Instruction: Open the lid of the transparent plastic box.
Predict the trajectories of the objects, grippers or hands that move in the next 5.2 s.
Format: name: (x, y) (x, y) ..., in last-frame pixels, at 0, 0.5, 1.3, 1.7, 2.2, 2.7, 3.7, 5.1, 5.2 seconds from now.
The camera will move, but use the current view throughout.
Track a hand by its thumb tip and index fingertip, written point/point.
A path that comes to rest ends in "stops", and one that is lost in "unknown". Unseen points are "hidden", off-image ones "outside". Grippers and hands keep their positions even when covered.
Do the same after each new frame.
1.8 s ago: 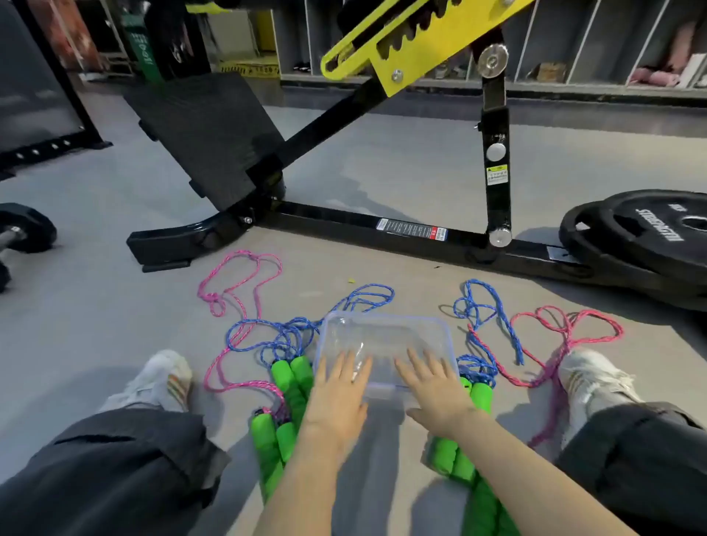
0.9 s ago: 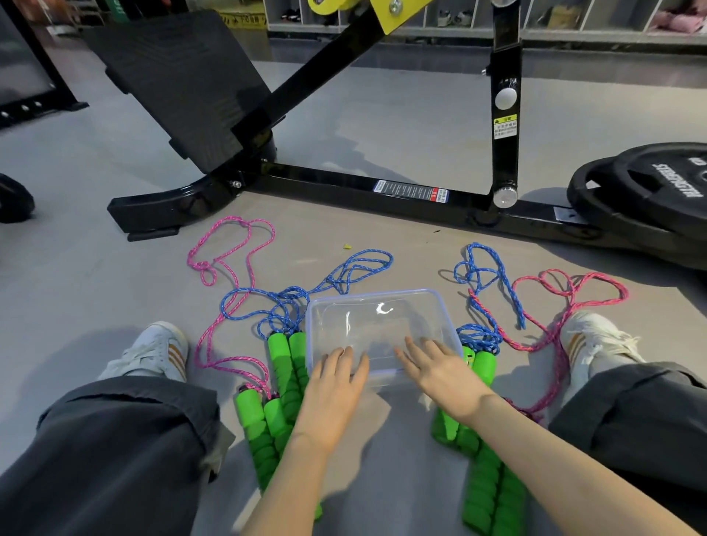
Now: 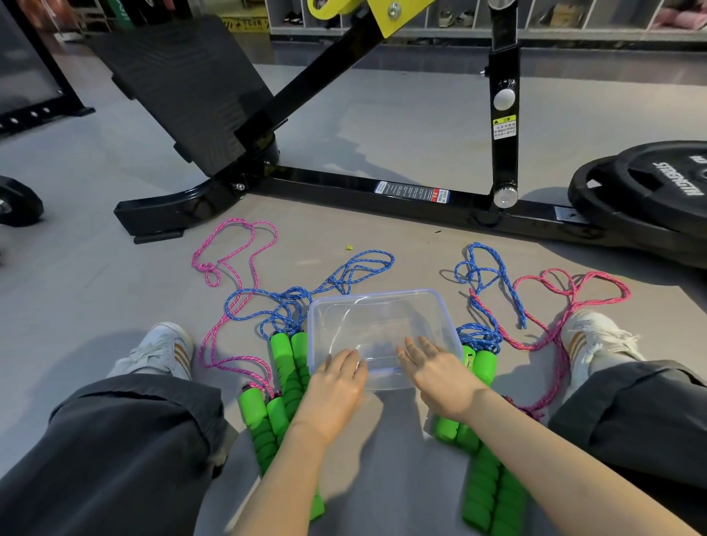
clear plastic lid with blue rim: (382, 335) (383, 331) (385, 320) (384, 321) (384, 322) (386, 322) (394, 310) (386, 330) (386, 330)
transparent plastic box: (382, 346) (383, 343) (383, 331) (383, 333) (383, 334) (384, 334) (392, 320) (386, 341) (386, 341)
left hand: (353, 386)/(357, 377) (372, 393)/(356, 370) (344, 412)/(355, 360) (354, 398)/(366, 368) (357, 415)/(362, 367) (358, 417)/(361, 364) (352, 404)/(359, 347) (357, 403)/(350, 358) (358, 395)/(350, 359)
right hand: (428, 376)/(395, 336) (443, 406)/(408, 356) (397, 388)/(399, 321) (412, 409)/(397, 351) (405, 372)/(417, 370) (438, 434)/(424, 378) (391, 380)/(405, 368) (442, 366)/(416, 330) (439, 368)/(415, 330)

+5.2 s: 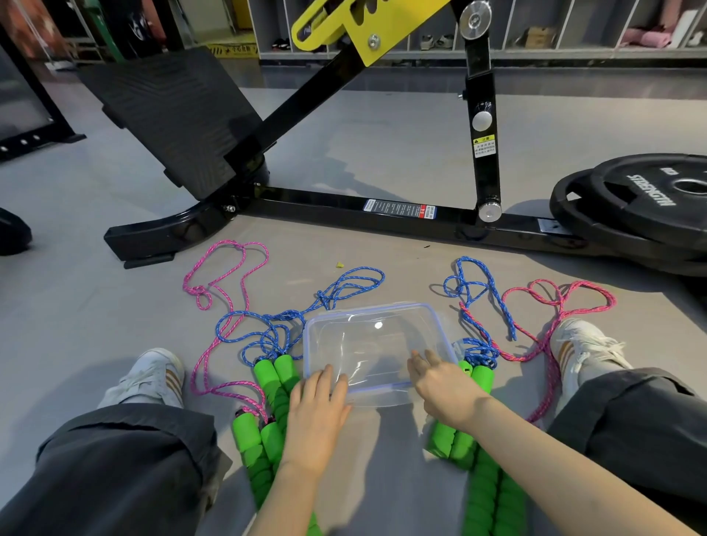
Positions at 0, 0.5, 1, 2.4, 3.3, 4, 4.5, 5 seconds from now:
clear plastic lid with blue rim: (378, 348) (378, 349) (379, 349) (378, 333) (368, 338) (380, 353) (381, 364) (381, 362)
transparent plastic box: (378, 359) (378, 361) (379, 361) (377, 344) (368, 349) (380, 364) (380, 375) (387, 377)
left hand: (352, 416)/(342, 379) (343, 402)/(334, 396) (321, 451)/(328, 415) (360, 434)/(363, 372) (377, 418)/(376, 377) (361, 394)/(357, 373) (314, 385)/(302, 375) (311, 391)/(293, 384)
right hand: (431, 385)/(407, 347) (433, 383)/(413, 361) (429, 384)/(410, 355) (429, 403)/(407, 376) (430, 398)/(420, 367) (418, 369)/(415, 372) (434, 374)/(436, 370) (451, 366)/(471, 377)

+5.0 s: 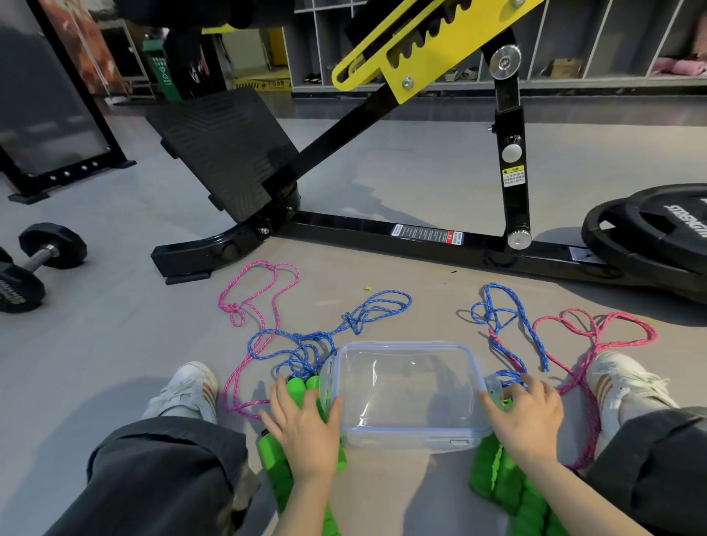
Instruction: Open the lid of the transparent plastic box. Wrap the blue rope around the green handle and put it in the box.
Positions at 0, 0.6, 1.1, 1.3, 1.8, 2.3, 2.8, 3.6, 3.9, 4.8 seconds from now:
clear plastic lid with blue rim: (410, 387) (411, 386) (407, 317) (405, 288) (407, 326) (407, 339) stops
left hand: (340, 412)/(323, 404) (335, 398)/(319, 381) (324, 322)/(319, 317) (329, 295)/(325, 290) (345, 328)/(344, 326) (345, 327)/(339, 328) (388, 409)/(353, 405) (344, 433)/(336, 430) (349, 487)/(330, 468) (304, 454)/(305, 399)
right hand: (482, 395)/(503, 408) (486, 398)/(502, 402) (487, 321)/(489, 322) (482, 295)/(481, 296) (472, 331)/(473, 347) (481, 338)/(472, 350) (460, 405)/(491, 400) (432, 440)/(449, 393) (395, 450)/(382, 412) (354, 424)/(341, 386)

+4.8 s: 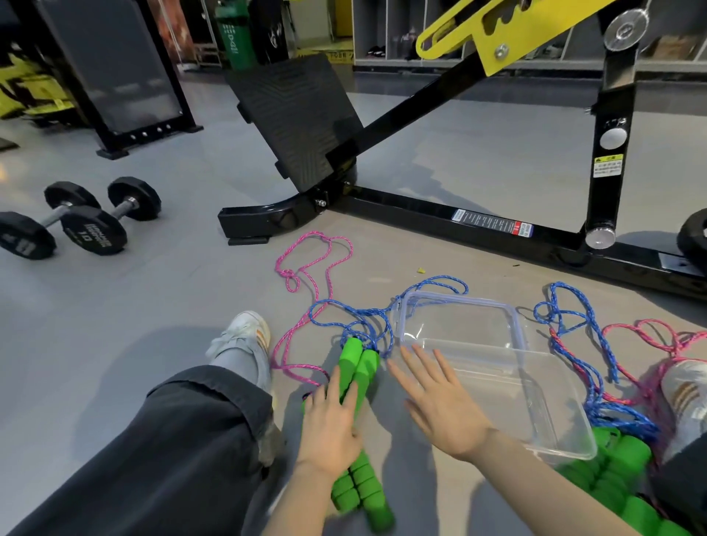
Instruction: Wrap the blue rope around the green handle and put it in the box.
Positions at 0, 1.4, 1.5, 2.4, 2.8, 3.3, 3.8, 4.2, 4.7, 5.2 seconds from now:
blue jump rope with green handles: (352, 378) (336, 414) (338, 412) (366, 356) (381, 356) (383, 355) (382, 358) (358, 350) (271, 303) (261, 283)
left hand: (353, 419)/(358, 368) (332, 457)/(326, 396) (332, 457)/(328, 389) (321, 410)/(363, 337) (336, 393)/(367, 331) (336, 383)/(363, 329) (337, 378)/(357, 328) (311, 384)/(348, 320) (232, 314)/(252, 278) (224, 312)/(242, 257)
right hand: (407, 400)/(396, 361) (379, 412)/(362, 375) (381, 416)/(366, 377) (410, 375)/(396, 332) (422, 375)/(409, 332) (422, 372)/(410, 329) (418, 378)/(410, 333) (451, 351)/(424, 307) (413, 205)/(403, 207) (500, 20)/(480, 12)

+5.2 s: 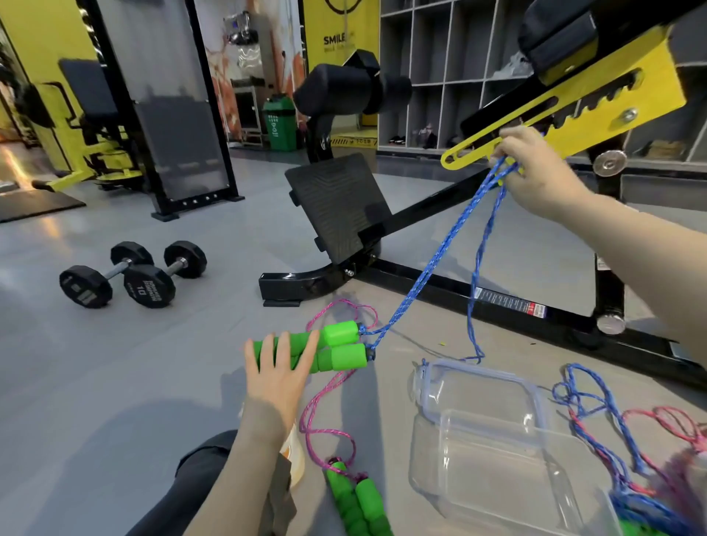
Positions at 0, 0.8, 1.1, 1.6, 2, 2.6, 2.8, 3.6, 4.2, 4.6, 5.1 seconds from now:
blue jump rope with green handles: (316, 349) (370, 331) (371, 335) (434, 329) (493, 294) (442, 313) (470, 312) (421, 289) (451, 329) (466, 348) (470, 352)
left hand: (281, 372)/(303, 326) (325, 368)/(353, 308) (322, 386)/(352, 315) (381, 384)/(409, 315) (417, 333)/(458, 269) (386, 349)/(432, 288) (417, 331)/(457, 283) (377, 323)/(398, 266) (409, 337)/(449, 298) (441, 355)/(475, 317) (446, 386)/(465, 318)
right hand: (511, 171)/(496, 163) (660, 106)/(649, 102) outside outside outside (601, 364)/(581, 307) (498, 371)/(498, 315) (670, 51)/(651, 70) (488, 349)/(490, 284) (509, 374)/(500, 329) (518, 390)/(503, 333)

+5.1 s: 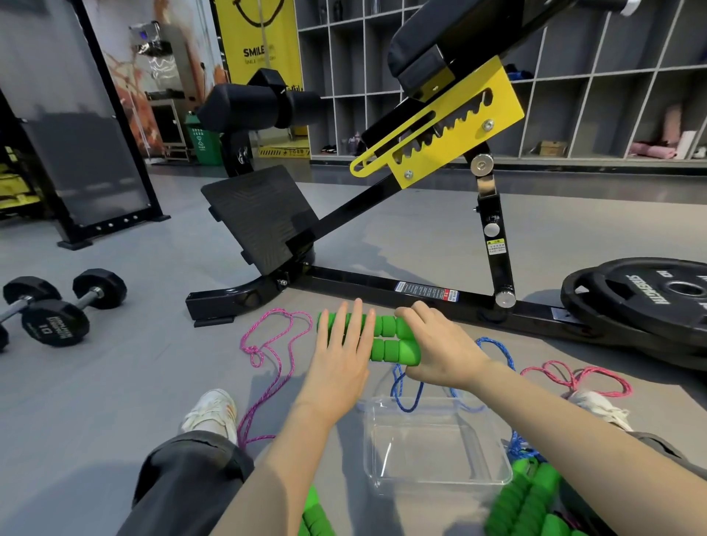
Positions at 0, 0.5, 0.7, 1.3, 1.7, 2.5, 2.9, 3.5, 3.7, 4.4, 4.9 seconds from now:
blue jump rope with green handles: (371, 338) (384, 342) (387, 344) (383, 346) (372, 344) (381, 346) (389, 350) (430, 358) (444, 362) (382, 337) (365, 328)
left hand: (356, 372)/(362, 309) (342, 365)/(384, 314) (349, 366)/(389, 316) (340, 348)/(372, 316) (335, 351)/(354, 318) (342, 351)/(384, 335) (352, 349)/(394, 341) (400, 352)/(432, 347) (415, 358)/(446, 351) (352, 334)/(383, 325) (337, 327)/(367, 318)
right hand: (411, 364)/(397, 318) (420, 374)/(406, 323) (420, 373)/(409, 321) (421, 382)/(413, 354) (407, 392)/(412, 392) (418, 384)/(425, 395) (428, 357)/(439, 364) (446, 306)/(459, 317) (456, 316)/(461, 331) (420, 383)/(422, 401) (467, 340)/(469, 359)

